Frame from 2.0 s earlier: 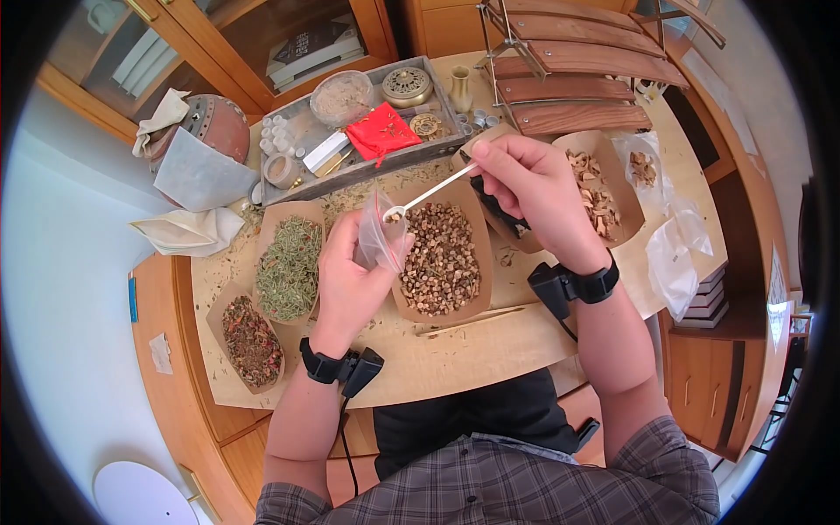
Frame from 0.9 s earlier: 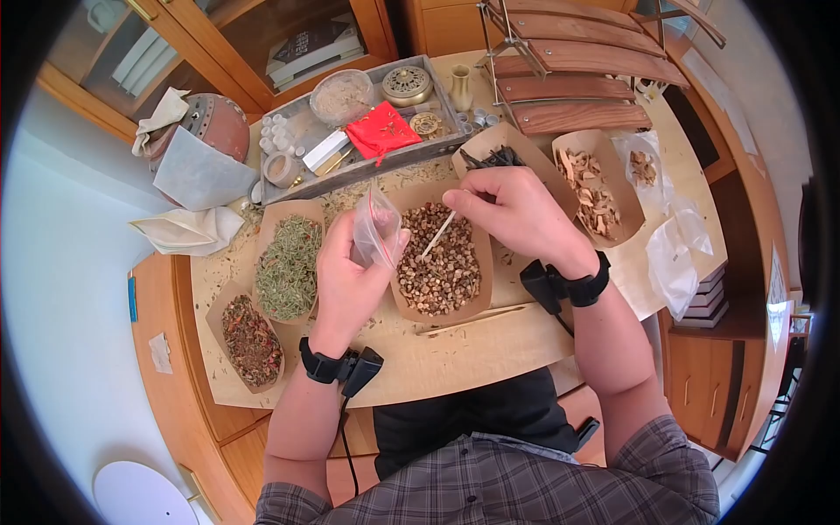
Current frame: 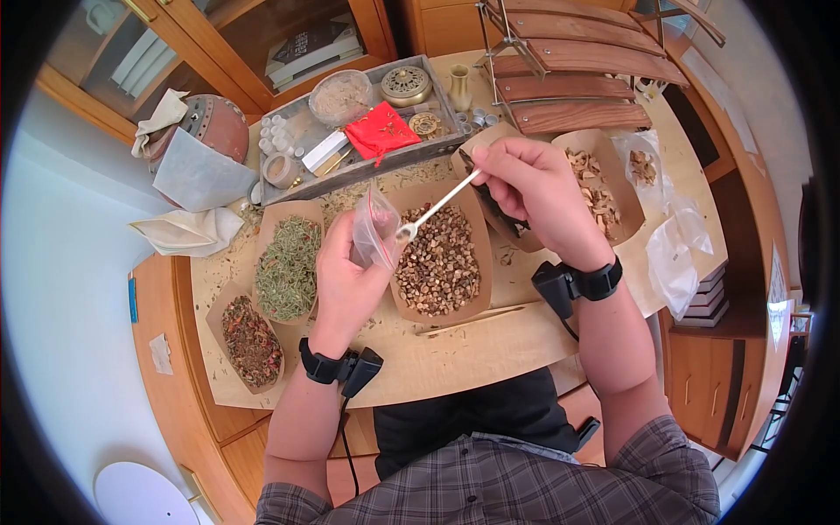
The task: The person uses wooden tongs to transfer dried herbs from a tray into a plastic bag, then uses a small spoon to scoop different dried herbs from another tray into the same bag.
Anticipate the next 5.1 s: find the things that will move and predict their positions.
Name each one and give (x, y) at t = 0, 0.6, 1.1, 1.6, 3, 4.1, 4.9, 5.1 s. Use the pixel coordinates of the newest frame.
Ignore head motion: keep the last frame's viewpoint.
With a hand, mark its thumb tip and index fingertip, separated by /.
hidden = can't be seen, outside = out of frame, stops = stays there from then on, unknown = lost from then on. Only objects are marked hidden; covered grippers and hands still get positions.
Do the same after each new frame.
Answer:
small long-handled spoon: (440, 205) (442, 171) (465, 205) (463, 209) (445, 234) (442, 236) (457, 198) (442, 242)
right hand: (476, 153)/(475, 186) (490, 137)/(486, 164) (491, 155)/(485, 163) (487, 162)/(495, 170) (455, 193)/(475, 202) (462, 180)/(472, 210) (489, 150)/(492, 170) (459, 195)/(476, 204)

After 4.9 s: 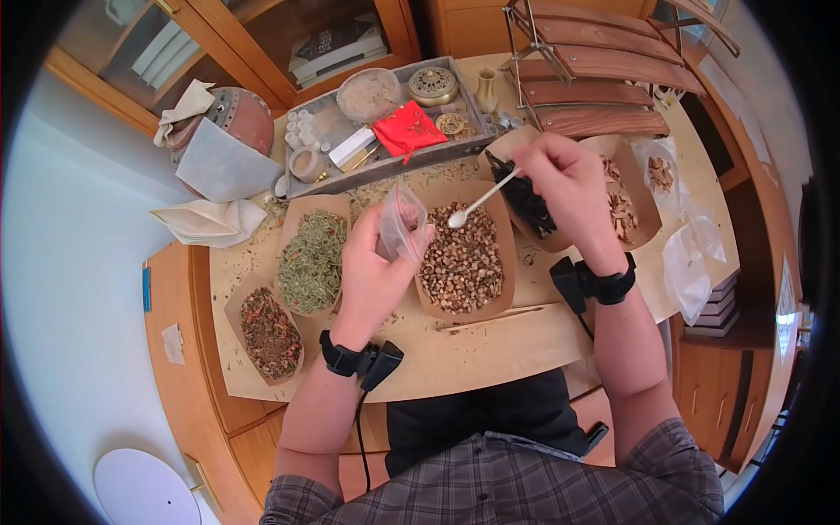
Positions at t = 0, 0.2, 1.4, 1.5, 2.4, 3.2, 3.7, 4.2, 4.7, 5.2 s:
small long-handled spoon: (484, 197) (469, 239) (454, 175) (464, 172) (465, 242) (455, 174) (477, 221) (467, 244) (462, 206) (482, 189)
right hand: (517, 151)/(519, 171) (487, 194)/(503, 204) (508, 147)/(500, 165) (516, 142)/(508, 163) (480, 195)/(492, 213) (510, 146)/(502, 167) (501, 177)/(513, 185) (481, 197)/(493, 216) (501, 160)/(499, 190) (517, 149)/(517, 166)

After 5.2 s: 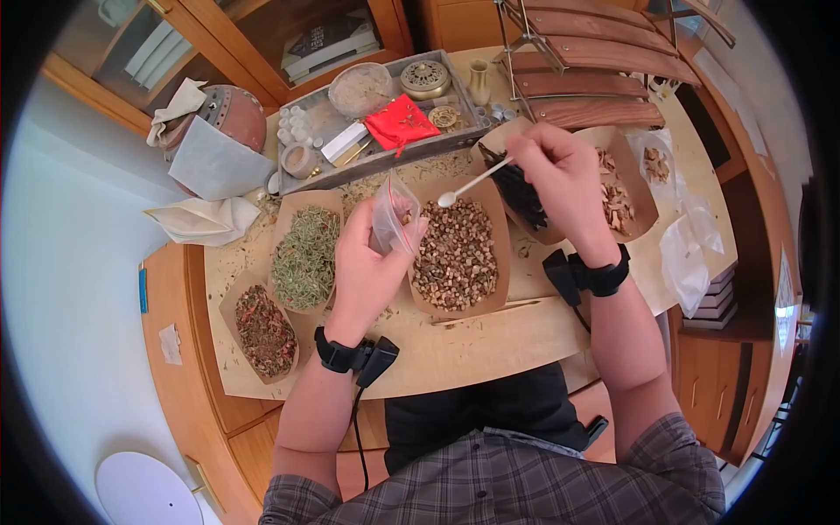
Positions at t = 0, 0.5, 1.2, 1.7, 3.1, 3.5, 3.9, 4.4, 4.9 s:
small long-handled spoon: (475, 181) (458, 233) (458, 193) (465, 165) (455, 192) (444, 171) (467, 201) (459, 238) (461, 238)
right hand: (510, 140)/(510, 157) (471, 192)/(486, 206) (502, 143)/(500, 175) (515, 130)/(508, 151) (497, 147)/(494, 180) (497, 142)/(489, 161) (496, 155)/(500, 170) (472, 195)/(491, 210) (478, 183)/(486, 210)

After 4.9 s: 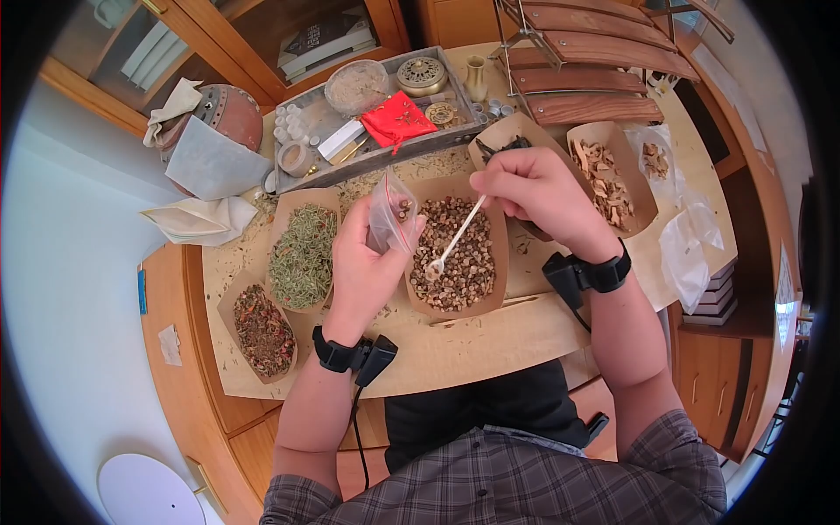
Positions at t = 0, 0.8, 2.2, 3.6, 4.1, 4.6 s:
small long-handled spoon: (458, 235) (457, 161) (455, 232) stops
right hand: (475, 179)/(484, 207) (507, 128)/(501, 151) (466, 192)/(491, 205) (462, 196)/(476, 203) stops

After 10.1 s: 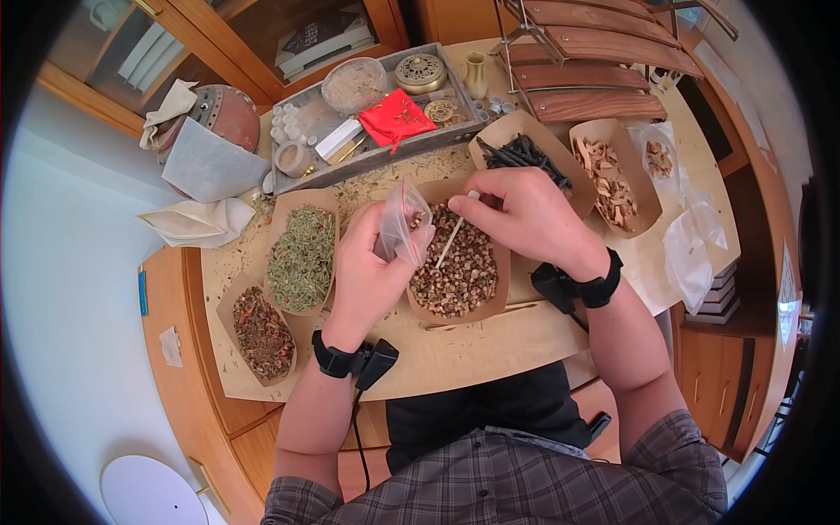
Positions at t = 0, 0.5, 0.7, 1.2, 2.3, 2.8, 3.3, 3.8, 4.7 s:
small long-handled spoon: (450, 240) (450, 240) (450, 240) (451, 240) (451, 239) (454, 237) (459, 240) (461, 206) (453, 177)
right hand: (458, 205)/(477, 207) (457, 205)/(475, 208) (457, 205)/(475, 208) (457, 205)/(473, 208) (459, 202)/(477, 208) (465, 194)/(482, 205) (468, 187)/(485, 209) (492, 146)/(496, 176) (501, 136)/(491, 152)

